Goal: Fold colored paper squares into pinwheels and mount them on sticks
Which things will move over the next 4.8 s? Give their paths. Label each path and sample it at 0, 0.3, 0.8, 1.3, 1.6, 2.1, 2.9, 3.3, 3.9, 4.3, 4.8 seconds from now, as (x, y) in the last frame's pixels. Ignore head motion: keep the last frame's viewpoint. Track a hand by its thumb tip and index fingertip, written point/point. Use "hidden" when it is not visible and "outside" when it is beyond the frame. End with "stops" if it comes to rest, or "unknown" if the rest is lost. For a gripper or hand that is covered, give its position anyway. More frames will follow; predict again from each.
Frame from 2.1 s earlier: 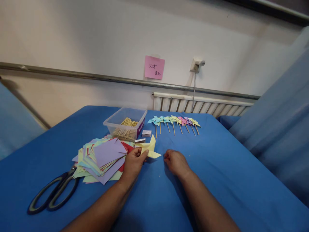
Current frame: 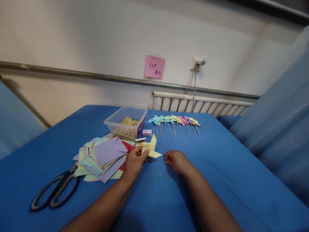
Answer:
yellow paper pinwheel: (151, 148) (151, 149) (154, 149) (155, 151) (155, 151) (155, 151) (155, 150) (155, 150) (156, 151) stops
left hand: (151, 149)/(147, 154) (151, 150)/(147, 154) (154, 152)/(151, 156) (155, 154)/(153, 157) stops
right hand: (167, 162)/(165, 162) (167, 163)/(166, 163) (156, 156)/(157, 157) (157, 154)/(158, 156) (157, 154)/(158, 155) (157, 155)/(158, 156) (157, 154)/(158, 157) (157, 154)/(158, 157) (156, 153)/(160, 146) (156, 154)/(157, 154) (156, 155)/(158, 154)

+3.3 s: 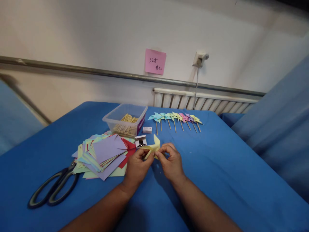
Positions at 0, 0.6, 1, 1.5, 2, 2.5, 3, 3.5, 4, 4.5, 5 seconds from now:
left hand: (155, 153)/(153, 152) (156, 154)/(153, 154) (155, 154)/(153, 153) (155, 154)/(153, 154) (157, 155)/(156, 152) (155, 155)/(154, 153) (156, 154)/(153, 155) (156, 153)/(153, 153) (155, 152)/(152, 152) (155, 152)/(150, 146) (151, 149)/(153, 151)
right hand: (157, 152)/(158, 155) (156, 151)/(160, 144) (155, 152)/(157, 152) (156, 153)/(158, 152) (155, 155)/(155, 150) (156, 155)/(157, 154) (157, 154)/(156, 151) (156, 152)/(155, 149) (154, 153)/(155, 149) (158, 150)/(158, 150) (154, 154)/(151, 152)

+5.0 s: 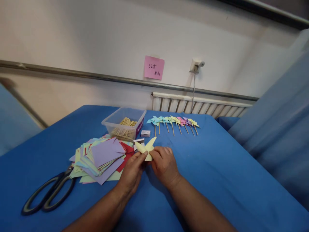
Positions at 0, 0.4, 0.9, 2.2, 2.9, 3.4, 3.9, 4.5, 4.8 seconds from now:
yellow paper pinwheel: (147, 150) (143, 150) (146, 153) (156, 165) (157, 157) (145, 148) (149, 150) stops
wooden stick: hidden hidden hidden hidden (146, 117) (153, 173) (157, 175) stops
left hand: (149, 152)/(151, 155) (145, 150)/(145, 154) (149, 153)/(150, 153) (156, 164)/(151, 168) (157, 158)/(154, 161) (146, 148)/(145, 152) (150, 150)/(150, 152) stops
right hand: (153, 157)/(149, 156) (150, 163)/(144, 153) (158, 157)/(152, 153) unknown

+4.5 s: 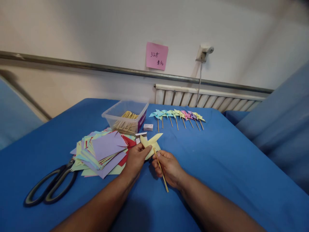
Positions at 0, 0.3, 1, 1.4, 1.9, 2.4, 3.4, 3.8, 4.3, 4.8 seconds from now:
left hand: (154, 145)/(152, 146) (153, 146)/(152, 148) (154, 147)/(152, 149) (153, 147)/(152, 149) (155, 148)/(153, 150) (155, 148)/(153, 151) stops

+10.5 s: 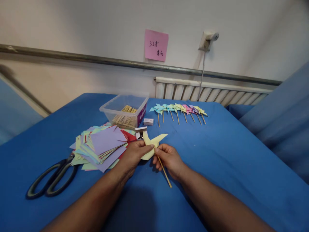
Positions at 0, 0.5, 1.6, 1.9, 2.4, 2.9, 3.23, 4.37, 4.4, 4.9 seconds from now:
left hand: (156, 145)/(155, 151) (154, 143)/(155, 149) (154, 143)/(152, 143) (154, 143)/(152, 142) (155, 143)/(152, 142) (157, 144)/(154, 143) (156, 144)/(154, 143) (155, 143)/(154, 145) (155, 143)/(153, 145) (153, 141)/(152, 142)

